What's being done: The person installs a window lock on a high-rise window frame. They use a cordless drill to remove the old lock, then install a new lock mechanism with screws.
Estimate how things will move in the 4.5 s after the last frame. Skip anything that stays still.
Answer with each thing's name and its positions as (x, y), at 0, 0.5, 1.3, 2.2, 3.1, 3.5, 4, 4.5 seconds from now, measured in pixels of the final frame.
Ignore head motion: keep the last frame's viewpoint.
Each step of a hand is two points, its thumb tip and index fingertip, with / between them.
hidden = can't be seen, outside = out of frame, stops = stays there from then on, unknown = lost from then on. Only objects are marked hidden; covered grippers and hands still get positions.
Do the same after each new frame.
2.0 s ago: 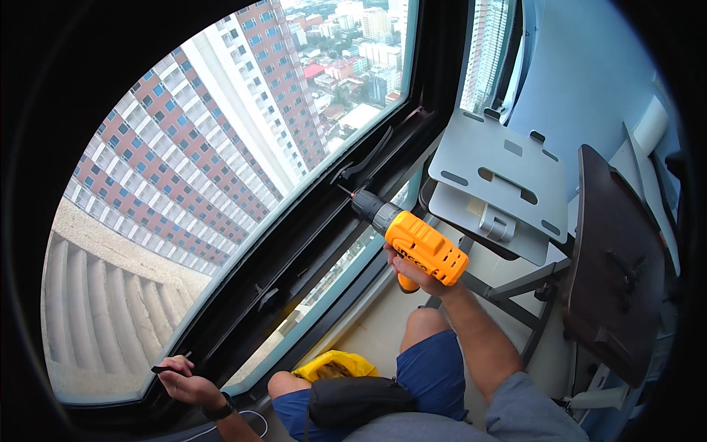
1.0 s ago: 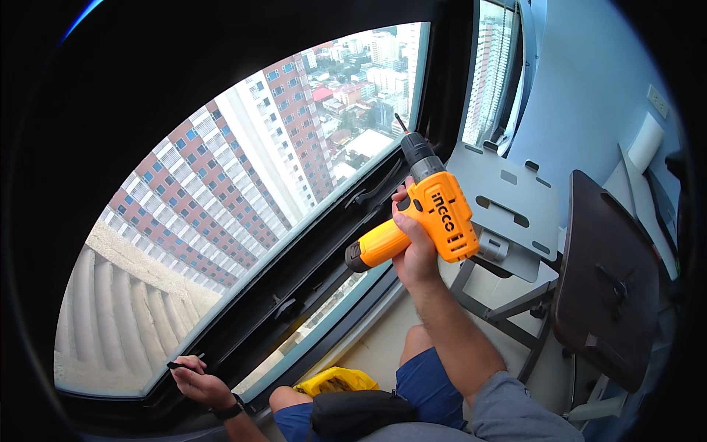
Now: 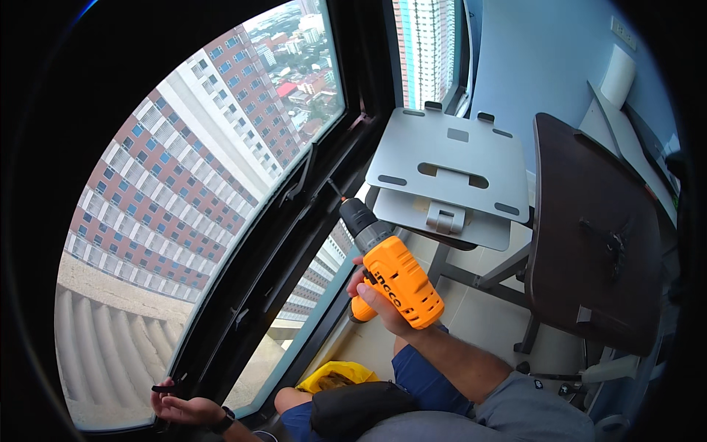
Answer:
orange cordless drill: (391, 274) (384, 289) (364, 238) (402, 254) (402, 260) (399, 259) (397, 262) (405, 257)
black-framed awning window: (188, 227) (197, 210) (200, 201) (221, 196) (231, 188) (233, 186) (231, 181) (231, 179)
left hand: (163, 400)/(156, 388) (300, 155)/(298, 145) (306, 157)/(309, 155) (314, 228)/(299, 228) (314, 237)/(301, 227) (314, 237)/(302, 231) stops
right hand: (362, 289)/(358, 262) (355, 304)/(353, 279) (347, 266)/(339, 247) (379, 274)/(370, 250) (380, 284)/(371, 271) (380, 278)/(374, 269) (379, 268)/(375, 261) (380, 280)/(378, 270)

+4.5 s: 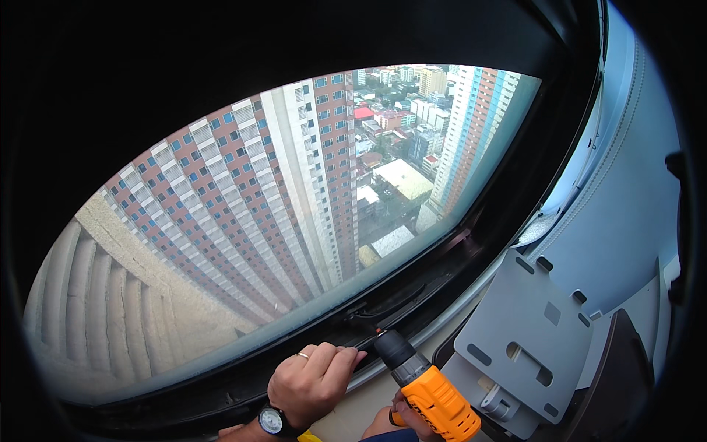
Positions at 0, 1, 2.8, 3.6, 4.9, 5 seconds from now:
black-framed awning window: (287, 240) (206, 287) (213, 272) (184, 308) (156, 326) (153, 329)
left hand: (360, 356)/(346, 356) (130, 408)/(149, 408) (146, 384)/(155, 378) (146, 397)/(158, 399) (131, 406)/(155, 414) (133, 405)/(156, 415)
right hand: (396, 407)/(398, 396) (406, 384)/(405, 368) unknown

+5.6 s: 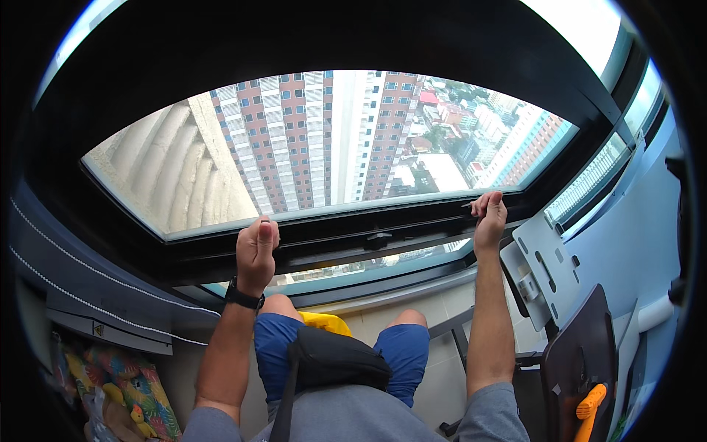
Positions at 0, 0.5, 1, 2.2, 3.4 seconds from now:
black-framed awning window: (337, 157) (330, 161) (331, 159) (327, 161) (407, 191)
left hand: (264, 223)/(269, 246) (267, 223)/(269, 245) (264, 226)/(269, 251) (266, 223)/(268, 250) (219, 216)/(228, 229)
right hand: (502, 191)/(484, 207) (501, 192)/(484, 208) (505, 194)/(487, 211) (504, 191)/(487, 208) (459, 333)/(458, 313)

